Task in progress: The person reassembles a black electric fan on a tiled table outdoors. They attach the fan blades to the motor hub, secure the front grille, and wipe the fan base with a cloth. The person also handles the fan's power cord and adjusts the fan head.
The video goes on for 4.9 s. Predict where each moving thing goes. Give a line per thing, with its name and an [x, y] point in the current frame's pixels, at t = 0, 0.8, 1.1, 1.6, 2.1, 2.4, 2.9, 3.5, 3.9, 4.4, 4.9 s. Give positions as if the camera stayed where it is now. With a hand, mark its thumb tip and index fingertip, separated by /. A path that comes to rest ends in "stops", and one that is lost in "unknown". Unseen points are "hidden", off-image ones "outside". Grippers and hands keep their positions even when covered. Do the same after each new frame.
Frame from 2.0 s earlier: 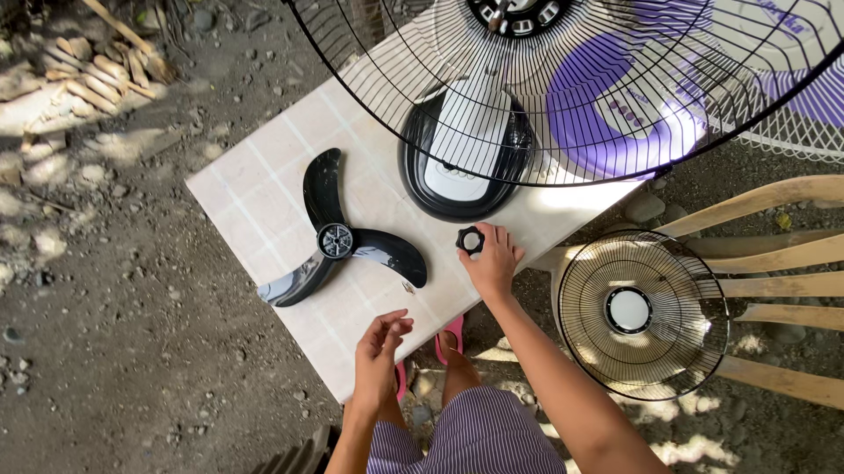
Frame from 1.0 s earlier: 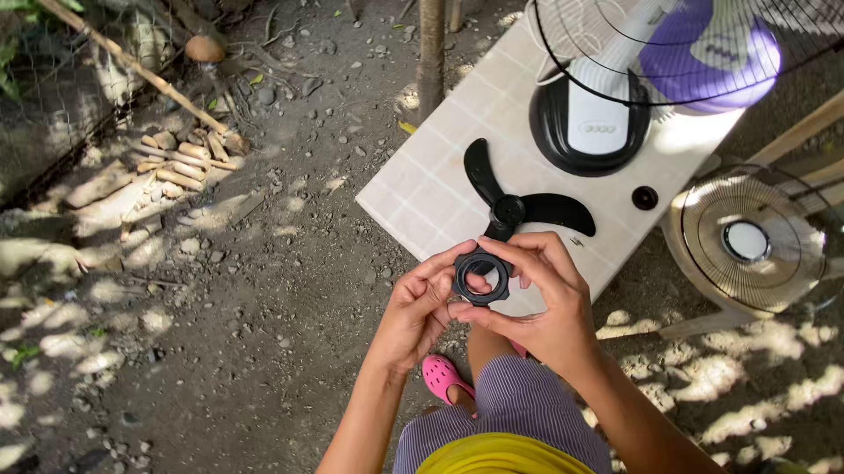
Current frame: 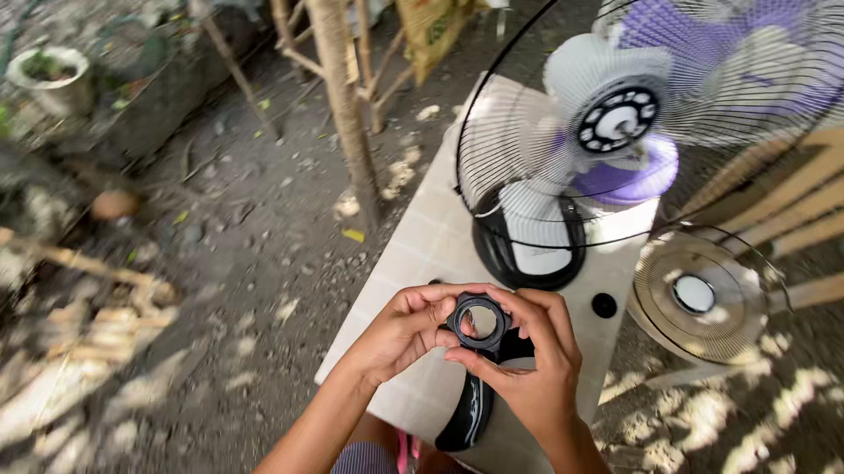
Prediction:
black plastic ring nut: [479, 321] [626, 146] [613, 125] [610, 135] [600, 130] [595, 134] [580, 159] [549, 201] [546, 204] [550, 207] [548, 212]
black and white fan with rear grille: [600, 132] [600, 132] [600, 132] [594, 144] [588, 155] [580, 160] [559, 172] [528, 202] [529, 206] stops
left hand: [451, 298]/[478, 291] [559, 163]/[589, 135] [553, 132]/[584, 113] [554, 77]/[568, 44] [564, 133]/[576, 120] [556, 134]/[562, 126] [526, 139]/[538, 135] [490, 185]/[503, 180] [423, 148]/[484, 145] [443, 143]/[503, 158] [466, 136]/[487, 139]
right hand: [453, 350]/[497, 290] [600, 158]/[651, 128] [591, 144]/[637, 109] [590, 152]/[631, 114] [582, 150]/[614, 109] [576, 154]/[616, 110] [564, 179]/[599, 130] [535, 225]/[559, 175] [534, 226]/[556, 180] [535, 228]/[558, 180] [525, 234]/[552, 183]

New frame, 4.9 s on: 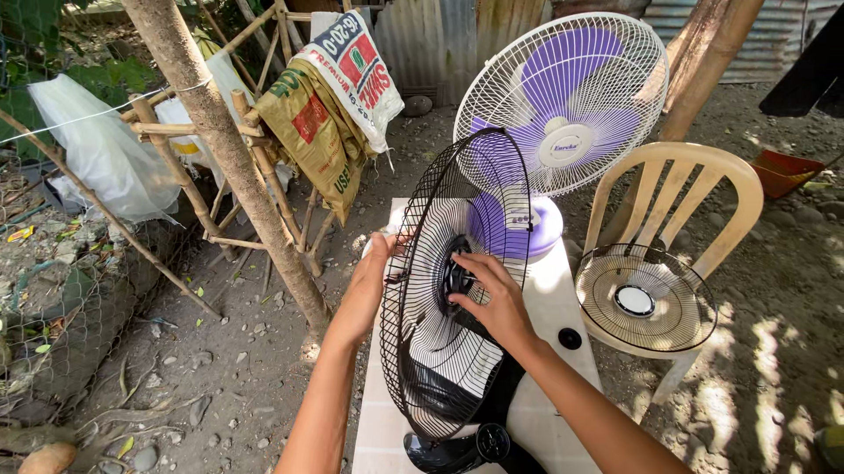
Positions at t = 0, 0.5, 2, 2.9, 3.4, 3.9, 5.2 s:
left hand: [378, 241]/[397, 238] [355, 252]/[402, 266] [377, 191]/[392, 195] [388, 203]/[399, 204] [390, 201]/[404, 201] [392, 202]/[404, 204] [389, 209]/[403, 208]
right hand: [449, 301]/[453, 256] [445, 300]/[446, 255] [453, 286]/[456, 252] [449, 298]/[461, 239] [456, 290]/[476, 266] [461, 287]/[477, 264] [454, 300]/[455, 268]

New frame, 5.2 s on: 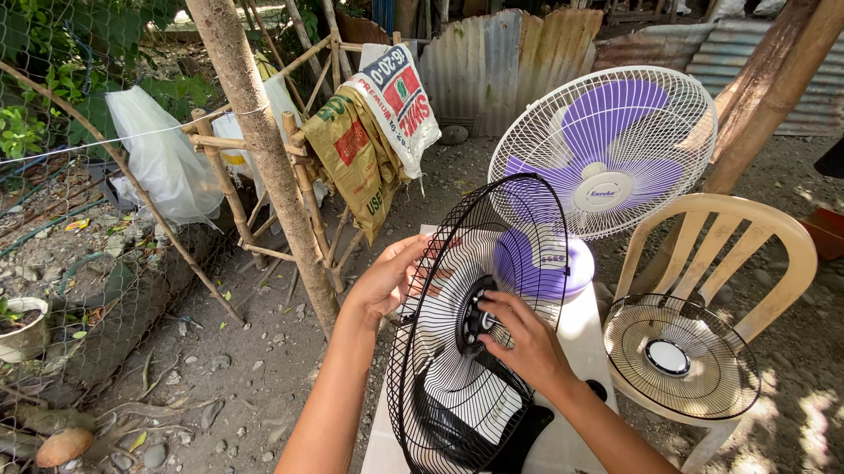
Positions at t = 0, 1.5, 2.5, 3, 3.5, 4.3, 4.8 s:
left hand: [423, 241]/[436, 241] [442, 313]/[442, 311] [440, 317]/[441, 313] [440, 317]/[441, 312] [434, 326]/[434, 321] stops
right hand: [478, 339]/[482, 307] [474, 326]/[492, 300] [471, 336]/[480, 310] [474, 326]/[493, 307] [472, 328]/[480, 300] stops

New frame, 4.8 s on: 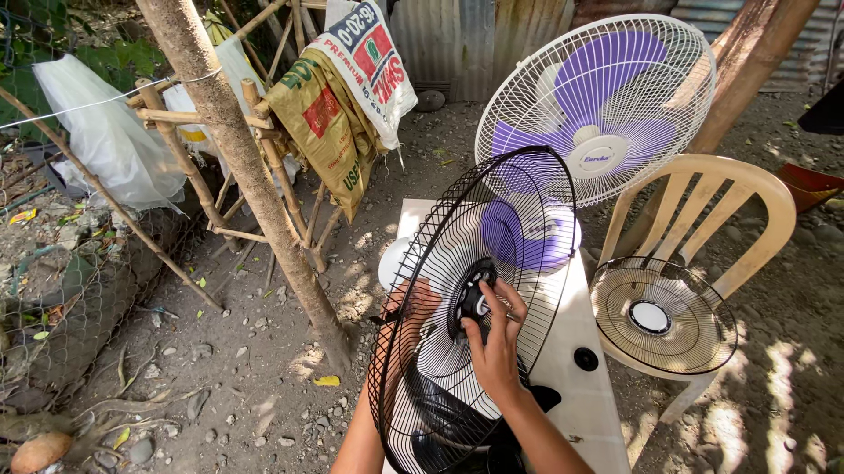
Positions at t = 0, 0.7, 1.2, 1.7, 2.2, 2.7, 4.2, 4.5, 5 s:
black three-blade fan propeller: [541, 402] [541, 402] [541, 402] [541, 402] [541, 402] [499, 420] [714, 411] [637, 364] [547, 331]
left hand: [435, 311]/[430, 304] [435, 305]/[428, 295] [433, 302]/[426, 295] [435, 308]/[430, 301] [420, 358]/[420, 351] [484, 448]/[459, 449] [655, 433]/[635, 380] [600, 413]/[580, 354] [532, 404]/[527, 342]
right hand: [466, 318]/[484, 287] [469, 329]/[472, 304] [468, 320]/[473, 301] [464, 314]/[473, 290] [498, 364]/[511, 324] outside/[541, 462] [631, 393]/[639, 339] [581, 351]/[583, 306] [546, 345]/[571, 311]

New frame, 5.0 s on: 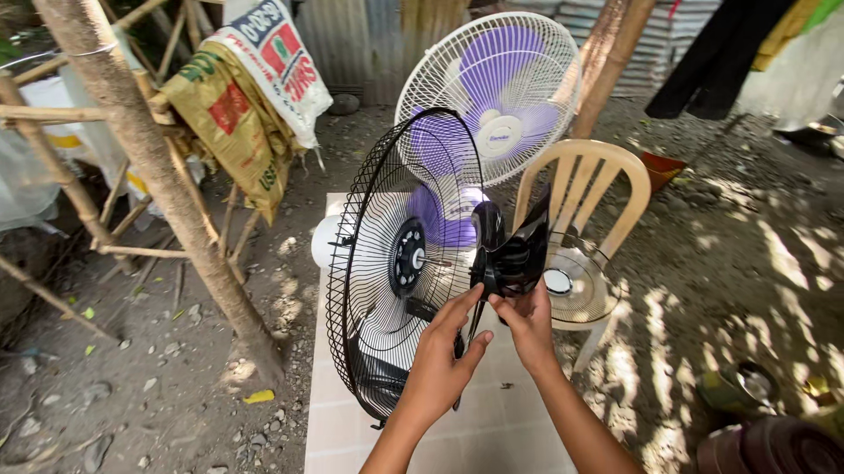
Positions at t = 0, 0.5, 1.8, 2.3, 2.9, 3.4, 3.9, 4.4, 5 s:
black three-blade fan propeller: [496, 270] [468, 277] [475, 266] [470, 266] [472, 271] [468, 267] [459, 265] stops
black and white fan with rear grille: [401, 262] [401, 262] [417, 265] [417, 266] [419, 267] [420, 269] [422, 268] [424, 264] [426, 275]
left hand: [490, 336]/[480, 284] [461, 352]/[451, 287] [397, 248]/[398, 222] [403, 250]/[402, 228] [403, 254]/[401, 229] [397, 256]/[399, 230] [400, 263]/[407, 227] [400, 255]/[409, 218] [399, 246]/[398, 245]
right hand: [495, 298]/[512, 267] [478, 305]/[503, 262] [485, 306]/[502, 262] [482, 305]/[499, 262] [486, 309]/[499, 268] [484, 303]/[490, 261] [476, 301]/[484, 260] [475, 301]/[486, 266] [468, 307]/[476, 261]

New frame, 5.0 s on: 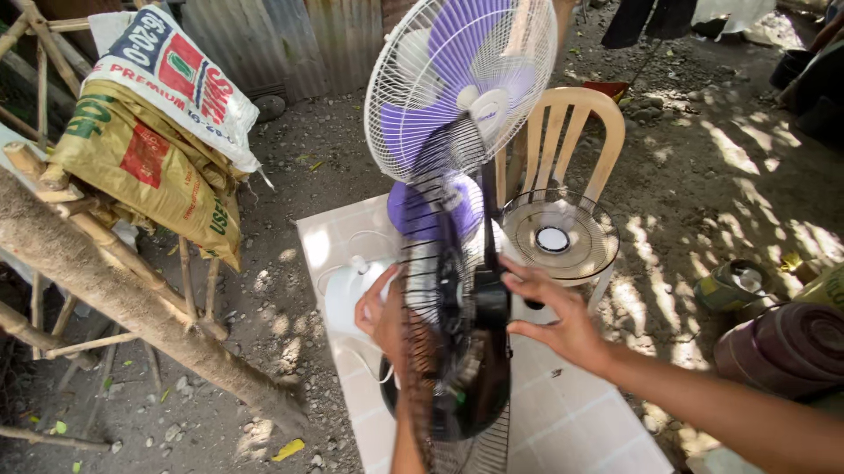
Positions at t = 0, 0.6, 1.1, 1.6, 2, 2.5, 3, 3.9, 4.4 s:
black three-blade fan propeller: [489, 300] [479, 323] [487, 320] [462, 324] [455, 339] stops
round black blade cap: [534, 300] [534, 300] [534, 300] [534, 300] [534, 300] [534, 300] [535, 329] [640, 350] [631, 433]
black and white fan with rear grille: [440, 300] [421, 311] [426, 323] [392, 335] stops
left hand: [403, 282]/[399, 277] [390, 283]/[388, 262] [340, 337]/[336, 315] outside outside [555, 360]/[534, 337] [575, 345]/[550, 339] [571, 355]/[561, 295] [583, 423]/[569, 369]
right hand: [505, 334]/[501, 280] [510, 256]/[518, 184] [519, 279]/[531, 231] [486, 427]/[459, 355] [483, 455]/[459, 417] [541, 325]/[538, 316] [531, 343]/[515, 329] [660, 374]/[611, 334] [640, 448]/[636, 435]

